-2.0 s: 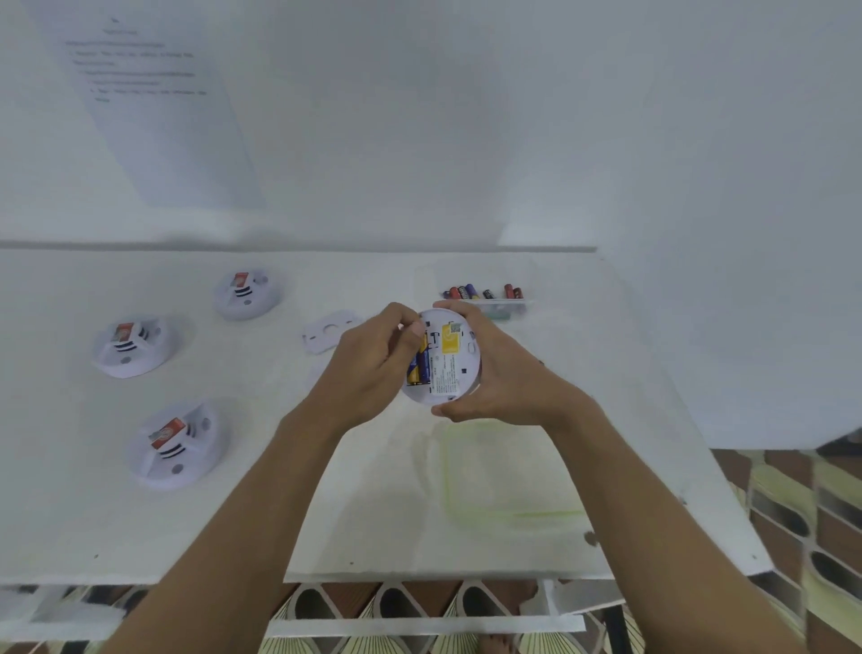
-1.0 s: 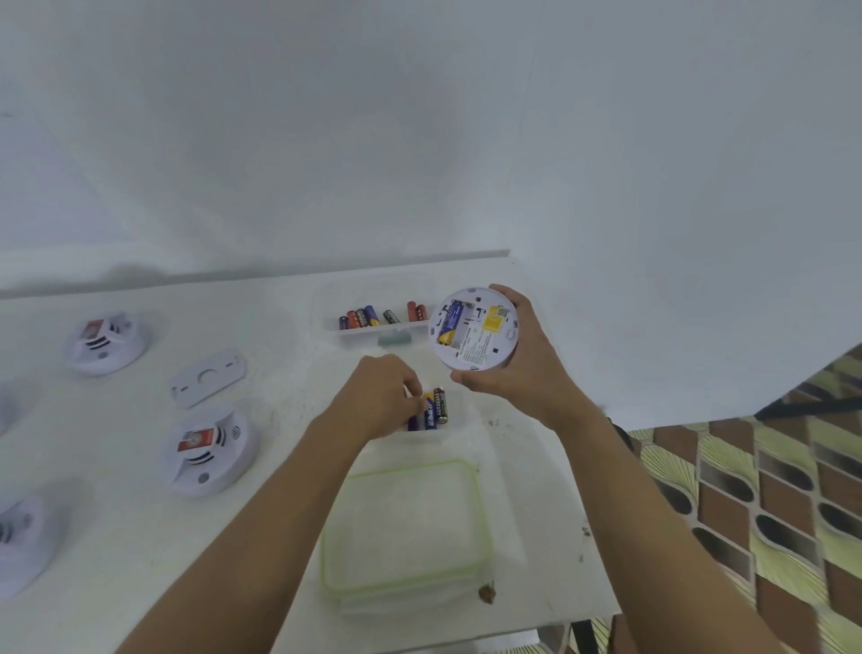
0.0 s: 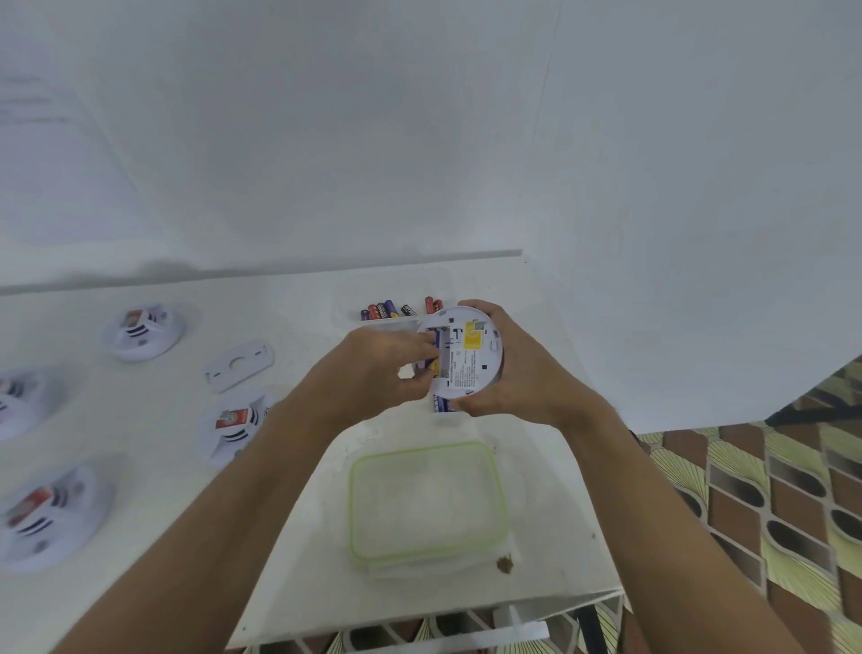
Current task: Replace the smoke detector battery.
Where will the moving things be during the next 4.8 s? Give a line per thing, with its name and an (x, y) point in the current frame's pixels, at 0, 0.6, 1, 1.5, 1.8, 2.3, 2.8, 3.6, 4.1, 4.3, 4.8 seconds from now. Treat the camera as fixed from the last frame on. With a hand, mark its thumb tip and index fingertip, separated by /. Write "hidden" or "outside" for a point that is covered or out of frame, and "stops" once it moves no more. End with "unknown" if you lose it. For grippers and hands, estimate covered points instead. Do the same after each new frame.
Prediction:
white round smoke detector: (462, 352) (467, 351) (474, 339) (504, 302) (499, 293) (502, 275) (502, 271) (488, 282) (498, 279) (499, 275) (504, 282)
blue and yellow battery: (435, 353) (440, 355) (425, 330) (423, 401) stops
red battery: (430, 305) (430, 305) (430, 305) (430, 305) (430, 305) (430, 305) (430, 306) (479, 272) (485, 274) (487, 269) (495, 276)
left hand: (423, 368)/(431, 361) (440, 377)/(439, 342) (401, 313)/(418, 323) (433, 371)/(406, 396) (433, 368)/(411, 396) (435, 288)/(430, 286) (436, 310)/(433, 302) (485, 250)/(481, 252) (480, 267)/(492, 257) (476, 263)/(492, 250) (444, 303)/(434, 298)
right hand: (458, 409)/(454, 315) (465, 406)/(465, 317) (463, 396)/(479, 304) (477, 341)/(520, 280) (472, 330)/(515, 272) (475, 306)/(519, 255) (480, 301)/(518, 252) (467, 316)/(497, 257) (475, 310)/(506, 254) (479, 309)/(508, 254) (488, 319)/(518, 262)

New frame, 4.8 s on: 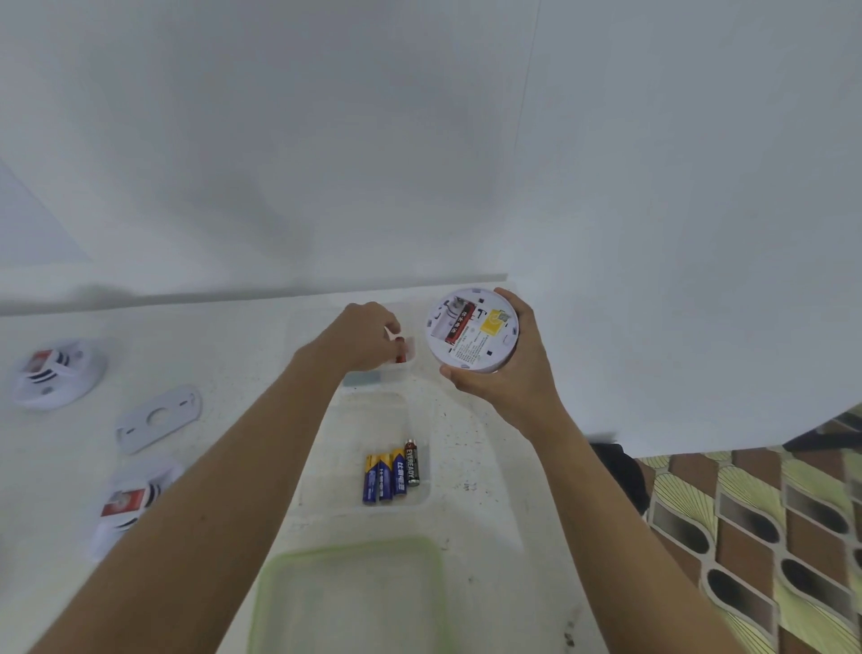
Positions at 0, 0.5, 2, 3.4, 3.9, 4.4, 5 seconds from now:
white round smoke detector: (471, 329) (468, 336) (413, 349) (184, 458) (113, 494) (83, 509) (75, 521)
white oblong mounting plate: (159, 418) (159, 418) (159, 418) (121, 383) (96, 496) (80, 502) (89, 491)
red battery: (461, 322) (456, 329) (399, 342) (169, 456) hidden hidden hidden
red battery: (400, 349) (399, 324) (382, 344) (117, 474) hidden hidden hidden
left hand: (405, 346)/(396, 337) (398, 329)/(407, 326) (377, 351)/(397, 335) (107, 410)/(121, 361) (78, 549)/(97, 451) (58, 565)/(88, 449) (31, 636)/(44, 506)
right hand: (450, 375)/(489, 304) (446, 383)/(485, 311) (393, 408)/(428, 314) (170, 537)/(204, 411) (110, 572)/(145, 421) (79, 590)/(110, 429) (11, 595)/(124, 430)

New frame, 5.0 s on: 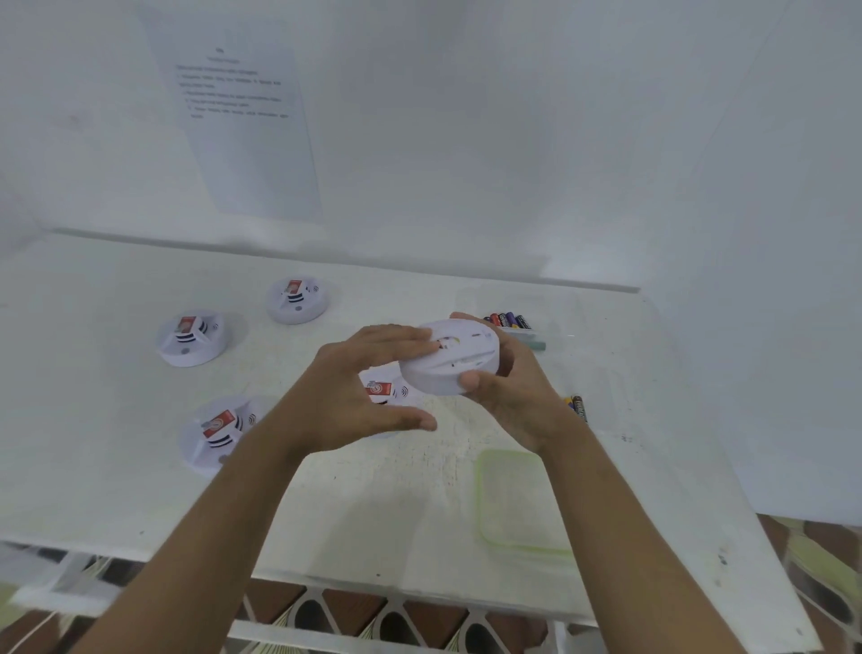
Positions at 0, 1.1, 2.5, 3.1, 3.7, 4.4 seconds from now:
white round smoke detector: (451, 357) (397, 347) (360, 374) (311, 381) (330, 362) (376, 316)
left hand: (435, 414)/(435, 344) (401, 382)/(375, 311) (353, 404)/(324, 337) (300, 411)/(268, 343) (323, 385)/(297, 324) (373, 330)/(337, 285)
right hand: (451, 379)/(443, 320) (423, 357)/(428, 312) (383, 381)/(387, 331) (332, 390)/(335, 337) (350, 371)/(357, 322) (401, 326)/(409, 285)

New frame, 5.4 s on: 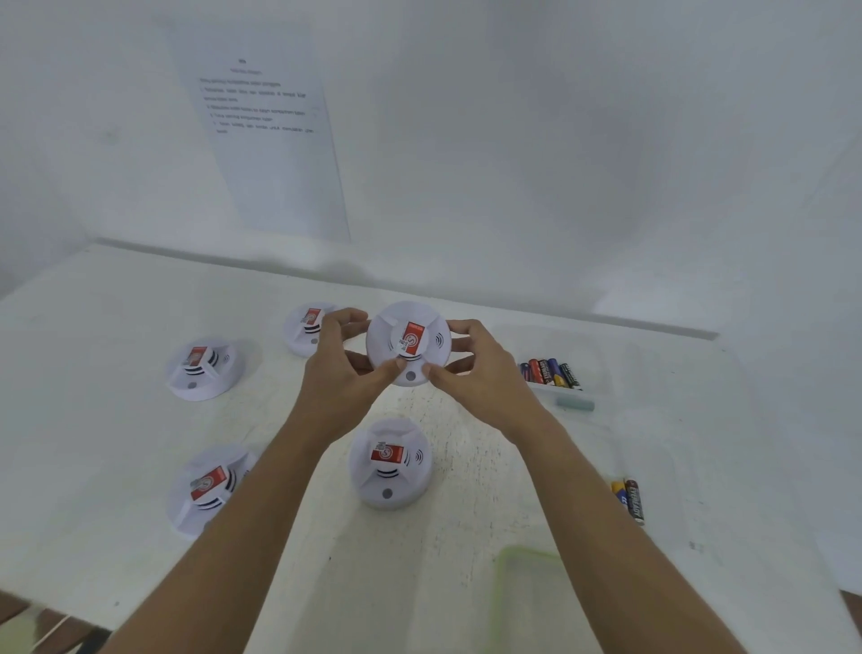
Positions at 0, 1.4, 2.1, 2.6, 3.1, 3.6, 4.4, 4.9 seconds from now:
white round smoke detector: (408, 342) (408, 354) (424, 362) stops
white round smoke detector: (210, 488) (210, 488) (222, 484) (237, 481) (307, 456) (461, 479) (503, 526) (463, 525)
white oblong mounting plate: hidden hidden hidden hidden hidden (448, 528) (509, 604) (446, 590)
left hand: (404, 359)/(365, 316) (352, 360)/(358, 341) (154, 483)/(141, 457) (151, 482)/(139, 456) (241, 469)/(257, 448) (418, 496)/(425, 471) (501, 590)/(488, 489) (455, 579)/(441, 495)
right hand: (423, 364)/(442, 325) (386, 361)/(388, 335) (178, 519)/(218, 437) (202, 545)/(224, 444) (257, 505)/(305, 412) (452, 564)/(461, 446) (496, 620)/(495, 474) (453, 605)/(450, 491)

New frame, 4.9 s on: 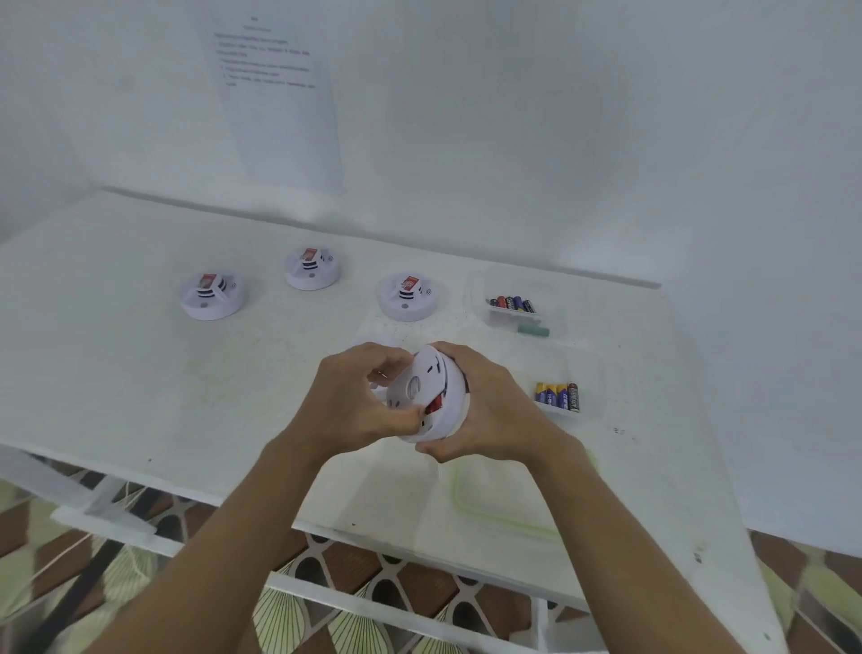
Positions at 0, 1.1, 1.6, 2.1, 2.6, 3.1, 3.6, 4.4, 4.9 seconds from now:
white round smoke detector: (432, 394) (414, 401) (430, 384) (418, 375) (400, 357) (427, 369) (462, 386) (508, 390) (548, 393)
white oblong mounting plate: (415, 386) (399, 393) (338, 429) (346, 434) stops
red battery: hidden hidden (443, 382) (432, 372) (408, 360) (416, 373) (445, 381) (489, 385) (525, 390)
red battery: hidden hidden (455, 381) (446, 373) (413, 371) (405, 383) (432, 380) (476, 385) (510, 396)
left hand: (424, 413)/(416, 364) (397, 427)/(392, 373) (338, 460)/(335, 410) (345, 408)/(351, 398) (374, 363)/(392, 350) (394, 349)/(397, 342) (439, 343)/(444, 347) (472, 361)/(496, 360) (514, 358)/(521, 370)
right hand: (422, 443)/(422, 353) (407, 450)/(405, 354) (420, 436)/(442, 343) (404, 420)/(431, 347) (426, 379)/(434, 341) (416, 406)/(458, 330) (452, 446)/(470, 341) (495, 442)/(507, 349) (527, 443)/(539, 352)

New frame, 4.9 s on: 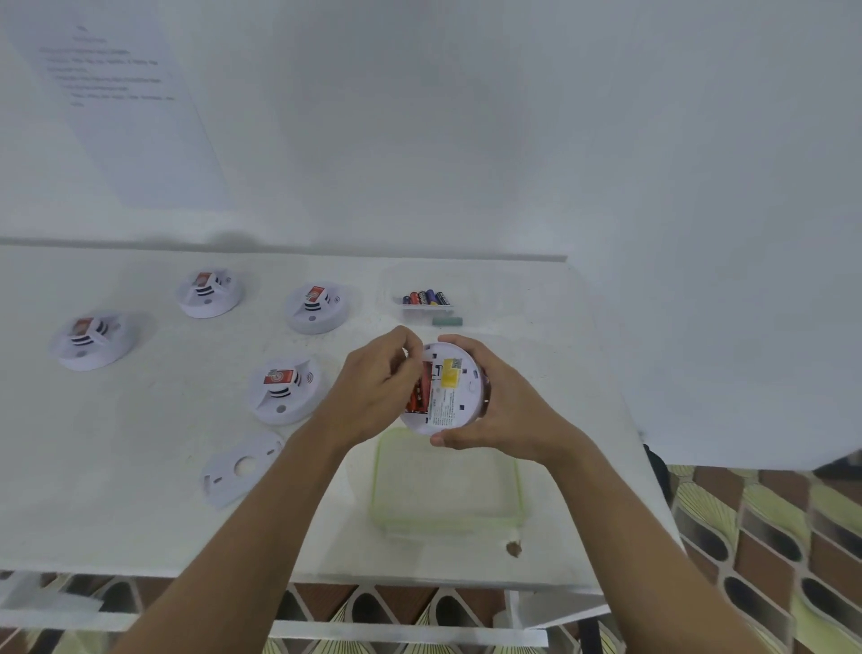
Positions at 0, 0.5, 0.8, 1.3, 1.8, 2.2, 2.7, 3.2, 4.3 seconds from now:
white round smoke detector: (443, 387) (494, 365) (511, 348) (524, 332) (530, 332) (547, 339) (571, 352) (578, 355) (531, 313)
red battery: (426, 387) (477, 360) (481, 329) (453, 384) stops
red battery: (414, 395) (460, 362) (487, 344) (502, 326) (507, 325) (518, 338) (543, 353) (554, 353) (446, 359)
left hand: (412, 356)/(419, 367) (470, 359)/(481, 328) (467, 325)/(468, 310) (451, 376)/(449, 375) (445, 352)/(456, 351) (508, 354)/(527, 333) (536, 370)/(544, 361) (548, 369)/(550, 351) (457, 334)/(448, 355)
right hand: (435, 439)/(437, 345) (485, 416)/(491, 328) (500, 394)/(517, 311) (510, 377)/(534, 299) (518, 375)/(537, 298) (537, 387)/(544, 303) (570, 404)/(559, 317) (575, 407)/(568, 320) (501, 356)/(552, 292)

